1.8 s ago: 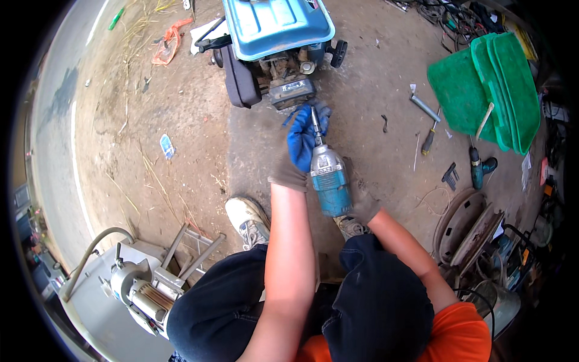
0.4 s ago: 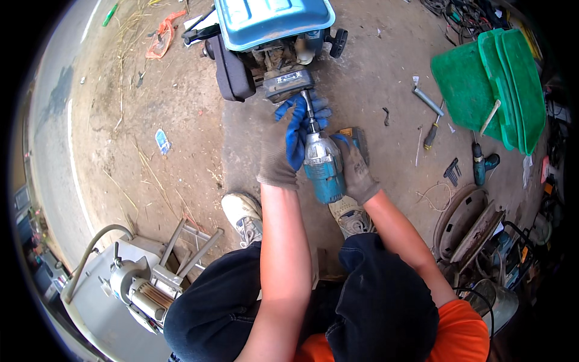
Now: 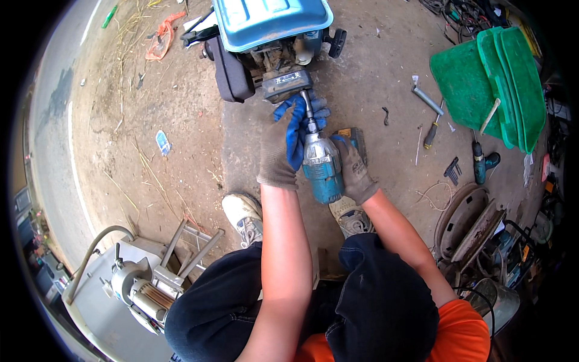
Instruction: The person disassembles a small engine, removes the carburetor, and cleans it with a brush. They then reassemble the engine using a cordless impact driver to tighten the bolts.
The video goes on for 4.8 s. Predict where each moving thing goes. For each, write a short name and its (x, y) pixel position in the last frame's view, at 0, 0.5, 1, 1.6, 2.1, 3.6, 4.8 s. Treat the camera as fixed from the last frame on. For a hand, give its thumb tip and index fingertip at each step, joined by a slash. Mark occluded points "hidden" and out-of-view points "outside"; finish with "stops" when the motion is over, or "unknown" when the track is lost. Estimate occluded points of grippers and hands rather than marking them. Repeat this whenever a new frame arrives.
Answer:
teal cordless impact driver: (323, 168) (323, 166) (325, 169) (347, 191) (334, 195) (332, 198) (314, 176)
left hand: (298, 101)/(311, 94) (299, 98)/(311, 93) (279, 104)/(306, 102) (266, 121)/(283, 110) (265, 121)/(285, 107) (298, 150)/(294, 139) (293, 116)/(303, 110)
right hand: (325, 168)/(330, 138) (321, 170)/(329, 137) (326, 174)/(330, 138) (345, 187)/(338, 165) (337, 204)/(338, 165) (341, 195)/(332, 167) (308, 181)/(310, 150)

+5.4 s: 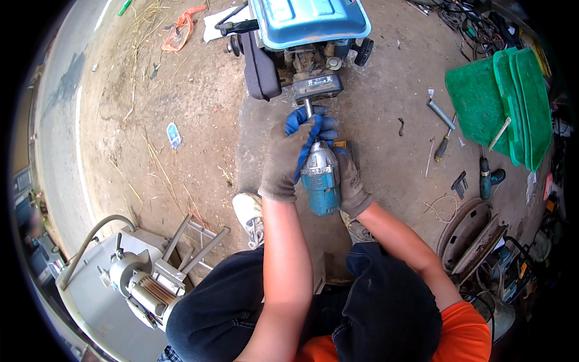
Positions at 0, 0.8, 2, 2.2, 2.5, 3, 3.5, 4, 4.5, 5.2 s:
teal cordless impact driver: (320, 177) (321, 176) (341, 170) (346, 170) (343, 171) (344, 171) (344, 172) (348, 171) (392, 189) (380, 190)
left hand: (315, 117)/(323, 112) (315, 116)/(323, 109) (334, 108)/(341, 111) (337, 108)/(342, 109) (335, 107)/(341, 110) (336, 107)/(342, 110) (337, 109)/(343, 111) (342, 111)/(349, 110) (361, 112)/(364, 117) (355, 117)/(360, 115)
right hand: (314, 179)/(323, 149) (314, 178)/(326, 148) (332, 179)/(345, 145) (331, 175)/(339, 149) (330, 176)/(341, 150) (330, 174)/(338, 149) (332, 174)/(341, 148) (350, 156)/(341, 148) (371, 161)/(367, 143) (363, 163)/(359, 148)

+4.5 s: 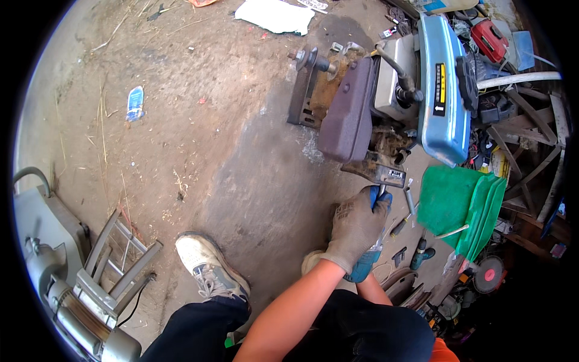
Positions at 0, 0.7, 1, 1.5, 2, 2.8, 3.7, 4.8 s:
teal cordless impact driver: (366, 259) (358, 259) (354, 261) (345, 266) (398, 279) (383, 288) (416, 292) (416, 292)
engine starter pull cord with black handle: hidden hidden hidden hidden hidden (389, 162) (389, 162) (406, 314)
left hand: (386, 198)/(378, 199) (380, 201)/(379, 197) (375, 201)/(376, 198) (378, 216)/(374, 214) (463, 116)/(463, 48) (414, 115)/(450, 58) (438, 115)/(457, 65) (424, 111)/(436, 59)
right hand: (356, 231)/(354, 212) (347, 231)/(344, 213) (345, 228)/(341, 211) (336, 244)/(335, 231) (390, 267)/(402, 267) (380, 272)/(387, 273) (376, 231)/(369, 220) (410, 307)/(395, 313)

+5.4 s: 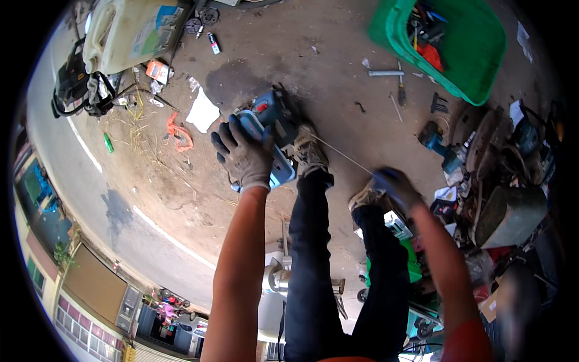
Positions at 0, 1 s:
engine starter pull cord with black handle: (379, 179) (330, 151)
right hand: (378, 174)/(373, 175) (332, 144)/(330, 149)

